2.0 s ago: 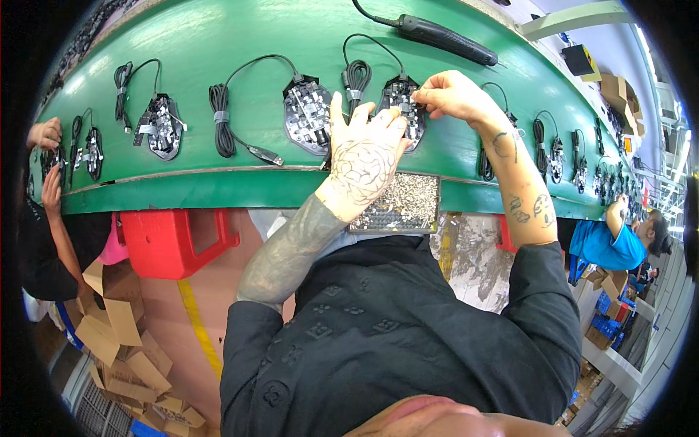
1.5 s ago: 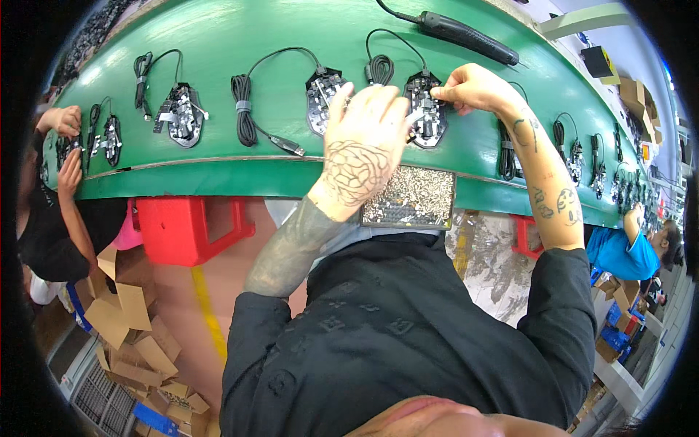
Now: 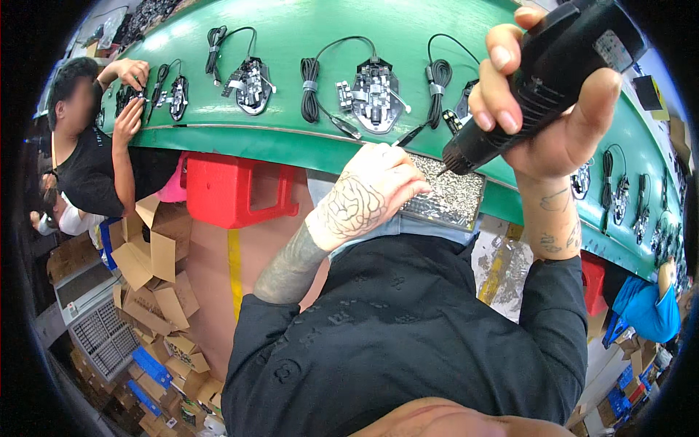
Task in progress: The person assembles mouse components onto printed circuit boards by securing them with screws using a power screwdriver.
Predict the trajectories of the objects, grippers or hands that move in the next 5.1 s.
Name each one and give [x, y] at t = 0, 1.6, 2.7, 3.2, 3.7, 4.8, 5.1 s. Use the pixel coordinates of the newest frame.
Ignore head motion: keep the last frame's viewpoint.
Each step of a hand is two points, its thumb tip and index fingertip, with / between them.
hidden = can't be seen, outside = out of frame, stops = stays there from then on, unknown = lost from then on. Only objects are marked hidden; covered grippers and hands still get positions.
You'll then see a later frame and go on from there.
black power screwdriver: [541, 85] [480, 8] [474, 24] [476, 30] [475, 18] [508, 4] outside
open wired mouse with circuit board: [376, 96] [397, 89] [386, 86] [384, 86] [384, 86] [384, 86] [393, 86]
left hand: [422, 191]/[419, 179] [406, 128]/[407, 106] [394, 121]/[396, 102] [393, 186]/[394, 171] [400, 178]/[400, 171] [397, 137]/[399, 110] [386, 124]/[382, 88]
right hand: [631, 89]/[526, 7] [465, 5]/outside unknown

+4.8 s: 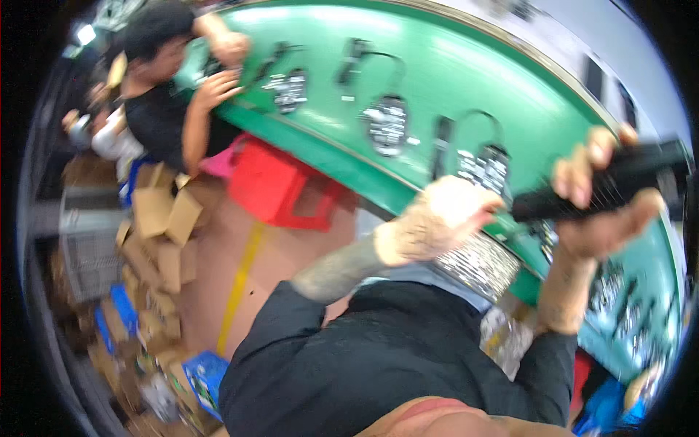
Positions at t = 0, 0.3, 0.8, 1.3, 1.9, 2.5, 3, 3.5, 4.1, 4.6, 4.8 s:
black power screwdriver: [606, 181] [601, 150] [577, 134] [556, 115] [607, 111] [561, 131] stops
open wired mouse with circuit board: [488, 175] [491, 175] [490, 183] [493, 183] [498, 179] [489, 173] [495, 179] [500, 180] [506, 182] [516, 194] [519, 193]
left hand: [484, 220]/[497, 202] [473, 203]/[482, 174] [473, 212]/[480, 187] [481, 212]/[489, 185] [490, 210]/[490, 176] [488, 209]/[478, 179] [490, 212]/[484, 177] [494, 213]/[489, 179] [499, 213]/[494, 181] [510, 226]/[501, 207] [511, 225]/[503, 205]
right hand: [656, 216]/[612, 117] [611, 157]/[579, 95] [560, 132]/[553, 94] [525, 109]/[528, 90] [591, 91]/[592, 73] [515, 185]/[527, 183] [520, 201]/[523, 194] [519, 168]/[517, 162] [526, 172]/[524, 167] [536, 192]/[534, 180] [538, 185]/[538, 174]

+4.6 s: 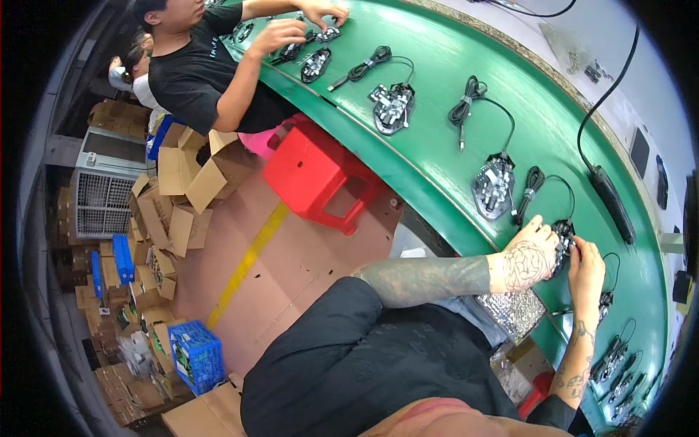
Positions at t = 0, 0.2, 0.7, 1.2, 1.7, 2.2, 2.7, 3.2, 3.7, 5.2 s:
black power screwdriver: [613, 204] [613, 204] [613, 204] [613, 204] [613, 204] [613, 204] [613, 204] [625, 221] hidden [632, 263]
open wired mouse with circuit board: [559, 247] [561, 246] [562, 245] [562, 248] [576, 258] [575, 261] [578, 268] [581, 273] stops
open wired mouse with circuit board: [494, 187] [494, 187] [494, 187] [494, 187] [494, 187] [494, 187] [540, 213] [547, 211] stops
left hand: [545, 275]/[541, 255] [546, 274]/[542, 253] [546, 273]/[542, 253] [547, 276]/[546, 261] [546, 283]/[553, 257] [542, 290]/[553, 262] [502, 222]/[509, 207] [504, 242]/[502, 204] [507, 241]/[508, 197] [522, 293]/[525, 279]
right hand: [574, 248]/[576, 237] [578, 242]/[580, 232] [570, 240]/[571, 247] [572, 243]/[577, 250] [571, 253]/[571, 259] [567, 260]/[575, 272] [572, 258]/[585, 268] [611, 213]/[624, 196] unknown

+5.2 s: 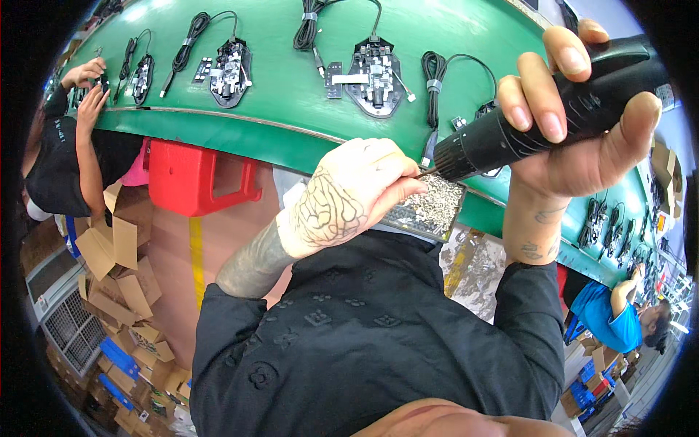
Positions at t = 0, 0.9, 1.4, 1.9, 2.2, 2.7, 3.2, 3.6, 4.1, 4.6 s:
black power screwdriver: [557, 111] [560, 103] [555, 74] [514, 28] [512, 24] [513, 22] [522, 24] [514, 19] [570, 54] [562, 60]
left hand: [416, 191]/[408, 175] [416, 175]/[402, 160] [410, 175]/[401, 156] [399, 192]/[394, 181] [398, 190]/[398, 181] [401, 197]/[399, 184] [402, 192]/[403, 182] [413, 137]/[413, 125] [423, 102]/[419, 90] [414, 93]/[419, 83]
right hand: [658, 149]/[591, 25] [659, 147]/[592, 20] [634, 94]/outside [510, 3]/outside outside outside outside outside unknown

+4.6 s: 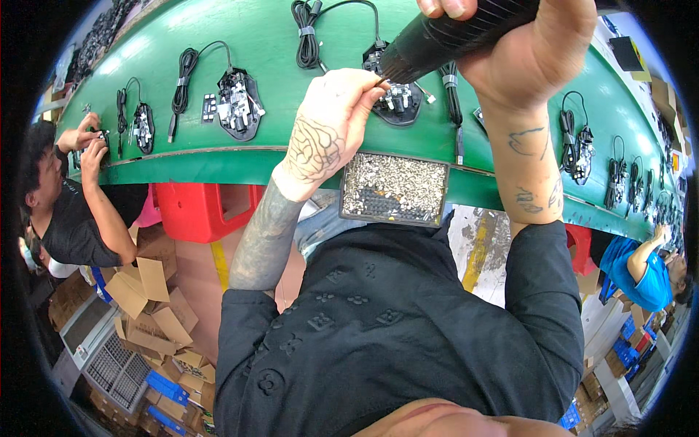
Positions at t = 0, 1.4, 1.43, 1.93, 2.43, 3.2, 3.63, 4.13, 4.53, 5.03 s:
black power screwdriver: [470, 26] [416, 8] [420, 7] outside outside [463, 18] [518, 2] outside outside outside
open wired mouse with circuit board: [394, 85] [413, 86] [416, 86] [416, 86] [430, 87] [442, 91] [441, 87] [393, 86] stops
left hand: [377, 92]/[379, 81] [399, 100]/[393, 77] [397, 92]/[386, 73] [384, 70]/[376, 60] [416, 107]/[410, 80] [425, 110]/[429, 89] [426, 101]/[422, 90] [381, 101]/[377, 81] [396, 117]/[393, 89] [405, 117]/[402, 92]

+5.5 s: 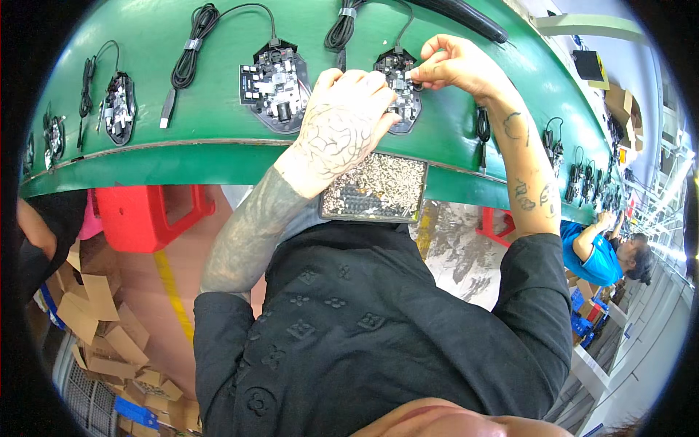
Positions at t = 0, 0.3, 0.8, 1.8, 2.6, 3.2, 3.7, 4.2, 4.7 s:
black power screwdriver: [461, 14] [461, 14] [461, 14] [557, 39] [560, 132] [566, 139] [555, 111] outside outside
open wired mouse with circuit board: [398, 91] [400, 92] [409, 90] [432, 97] stops
left hand: [394, 119]/[392, 98] [398, 122]/[396, 100] [386, 119]/[388, 94] [347, 173]/[344, 141] [368, 189]/[373, 165] [369, 185]/[370, 166] [361, 175]/[356, 145] [336, 109]/[323, 74] [340, 109]/[331, 77]
right hand: [411, 75]/[422, 57] [416, 73]/[431, 59] [416, 76]/[438, 63] unknown

